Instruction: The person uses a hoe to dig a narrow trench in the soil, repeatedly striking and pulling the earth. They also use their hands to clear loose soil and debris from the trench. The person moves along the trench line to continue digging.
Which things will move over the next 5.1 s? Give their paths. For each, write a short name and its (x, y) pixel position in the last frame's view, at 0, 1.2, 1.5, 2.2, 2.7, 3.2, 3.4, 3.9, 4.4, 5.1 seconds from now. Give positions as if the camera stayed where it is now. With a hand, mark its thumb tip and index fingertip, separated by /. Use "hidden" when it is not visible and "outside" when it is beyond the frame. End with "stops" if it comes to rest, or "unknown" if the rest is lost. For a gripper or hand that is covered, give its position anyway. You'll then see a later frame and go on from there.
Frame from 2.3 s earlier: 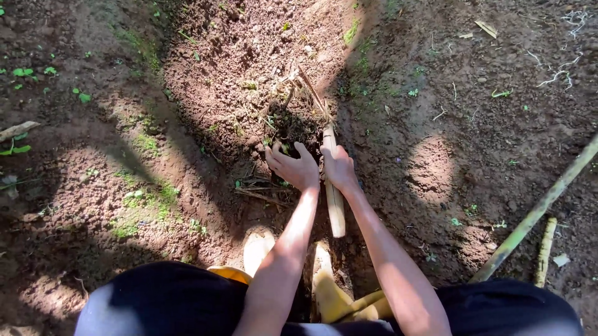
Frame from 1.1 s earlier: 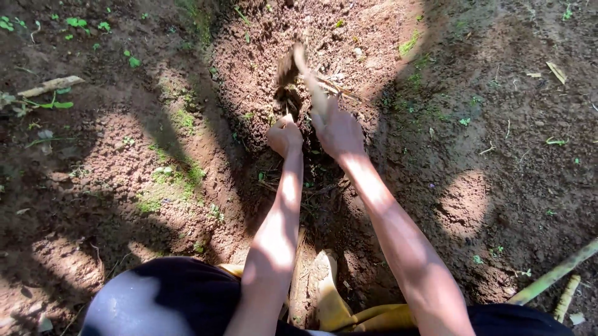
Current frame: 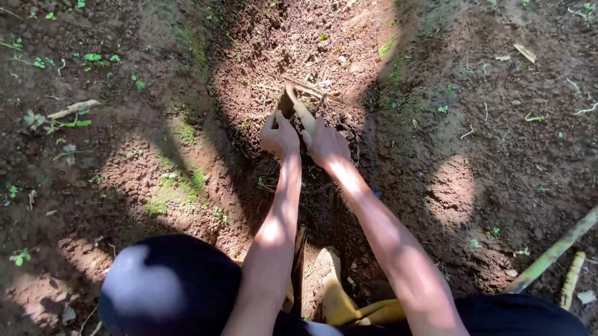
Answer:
small hoe with wooden handle: (307, 121) (255, 74) (255, 102) (293, 114) (312, 168) (351, 125) (360, 126) (337, 125) (333, 127) (368, 137)
left hand: (278, 117)/(284, 116) (218, 82)/(219, 84) (201, 87)/(202, 91) (207, 88)/(206, 95) (321, 103)/(315, 104) (324, 102)/(314, 110) (337, 104)/(318, 127) (336, 146)/(332, 145) (333, 150)/(332, 151) (306, 120)/(304, 122)
right hand: (301, 134)/(315, 133) (253, 60)/(248, 78) (246, 85)/(253, 101) (282, 109)/(286, 124) (308, 126)/(311, 134) (336, 118)/(341, 129) (353, 118)/(353, 128) (312, 174)/(311, 161) (353, 118)/(352, 123) (354, 139)/(369, 137)

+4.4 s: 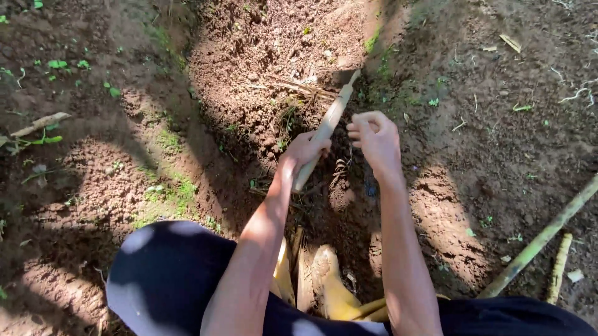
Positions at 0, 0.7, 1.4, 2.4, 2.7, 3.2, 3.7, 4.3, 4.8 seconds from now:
small hoe with wooden handle: (329, 122) (364, 131) (335, 155) (337, 153) (340, 146) (341, 150) (340, 159) (334, 165) (335, 164)
bunch of weeds, twigs and soil: (290, 119) (290, 119) (313, 110) (330, 120) (319, 115) (320, 112) (324, 116) (323, 114) (317, 111)
left hand: (331, 146)/(329, 147) (301, 117)/(299, 119) (309, 113)/(294, 112) (316, 159)/(289, 123) (314, 162)/(292, 132) (307, 144)/(291, 117) (313, 149)/(287, 116) (308, 123)/(295, 120) (310, 126)/(298, 120)
right hand: (354, 113)/(351, 118) (350, 133)/(364, 130) (321, 160)/(338, 155) (329, 151)/(338, 152) (334, 139)/(341, 147) (333, 140)/(341, 150) (332, 143)/(334, 155) (332, 148)/(338, 158) (330, 149)/(331, 163)

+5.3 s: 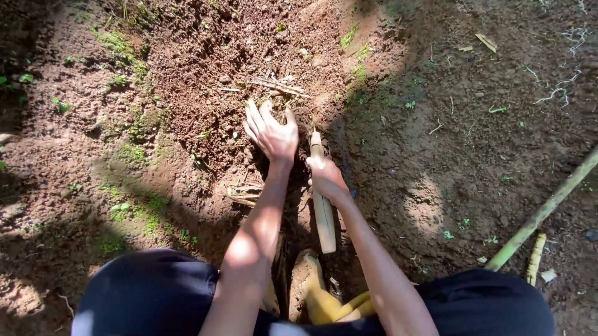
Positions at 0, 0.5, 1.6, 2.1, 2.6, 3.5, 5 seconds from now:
small hoe with wooden handle: (320, 170) (325, 163) (329, 150) (341, 124) (337, 152) (332, 157) (316, 193)
bunch of weeds, twigs and soil: (285, 117) (282, 118) (281, 134) (291, 141) (290, 144) (290, 139) (293, 129)
left hand: (286, 111)/(268, 106) (286, 118)/(280, 114) (258, 142)/(239, 145) (247, 161)/(238, 169) (274, 156)/(266, 169) (257, 103)/(241, 109) (287, 125)/(283, 122)
right hand: (307, 159)/(317, 164) (311, 158)/(325, 160) (321, 167)/(334, 151) (328, 135)/(341, 123) (325, 165)/(335, 154) (326, 169)/(341, 153) (306, 194)/(319, 192)

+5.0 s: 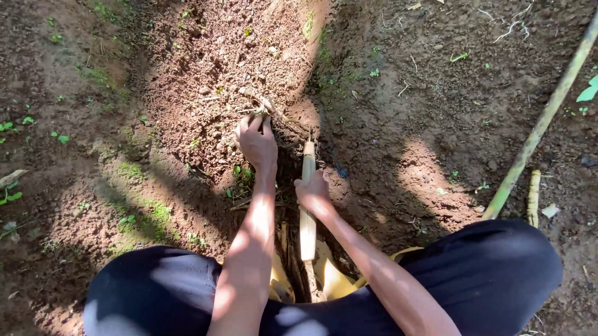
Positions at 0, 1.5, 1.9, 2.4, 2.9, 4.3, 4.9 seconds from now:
small hoe with wooden handle: (308, 177) (320, 110) (310, 133) (310, 151) (308, 170) (313, 166) (310, 170)
bunch of weeds, twigs and soil: (274, 121) (272, 132) (259, 138) (269, 141) (279, 138) (274, 141) (273, 141)
left hand: (267, 118)/(263, 116) (300, 139)/(293, 135) (249, 153)/(239, 147) (246, 146)/(242, 167) (263, 144)/(253, 158) (254, 128)/(238, 161) (276, 131)/(245, 157)
right hand: (298, 180)/(312, 177) (310, 125)/(320, 109) (297, 143)/(310, 130) (302, 161)/(313, 146) (304, 174)/(312, 167) (308, 147)/(318, 150) (306, 149)/(314, 155)

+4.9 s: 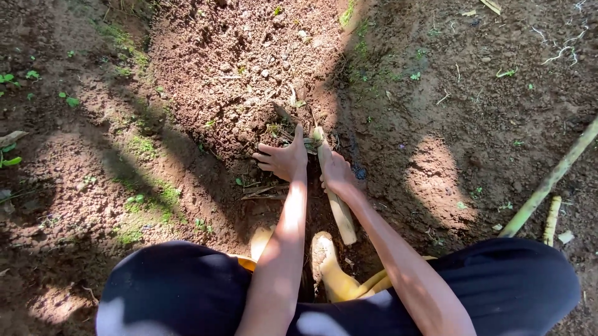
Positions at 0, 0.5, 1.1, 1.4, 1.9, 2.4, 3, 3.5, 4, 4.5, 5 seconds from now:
small hoe with wooden handle: (327, 168) (317, 183) (325, 166) (335, 154) (572, 201) hidden hidden hidden hidden hidden hidden
bunch of weeds, twigs and soil: (294, 133) (297, 136) (298, 119) (304, 93) (426, 35) hidden hidden hidden hidden hidden hidden
left hand: (301, 124)/(261, 145) (294, 130)/(263, 148) (293, 116)/(264, 134) (302, 94)/(270, 118) (410, 39)/(296, 108) unknown
right hand: (328, 146)/(332, 153) (317, 165)/(311, 173) (323, 152)/(316, 171) (338, 131)/(326, 153) outside/(515, 198) unknown

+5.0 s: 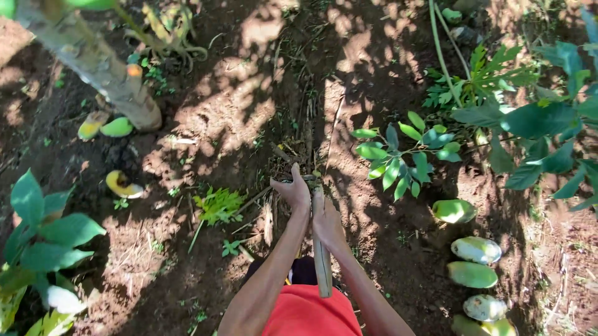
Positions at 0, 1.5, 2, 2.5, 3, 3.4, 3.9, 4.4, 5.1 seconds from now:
small hoe with wooden handle: (320, 209) outside outside outside outside outside outside outside outside
bunch of weeds, twigs and soil: (299, 166) outside outside outside outside outside outside outside outside
left hand: (295, 167)/(271, 182) outside outside outside outside outside outside outside outside
right hand: (318, 191)/(313, 205) outside outside outside outside outside outside outside outside

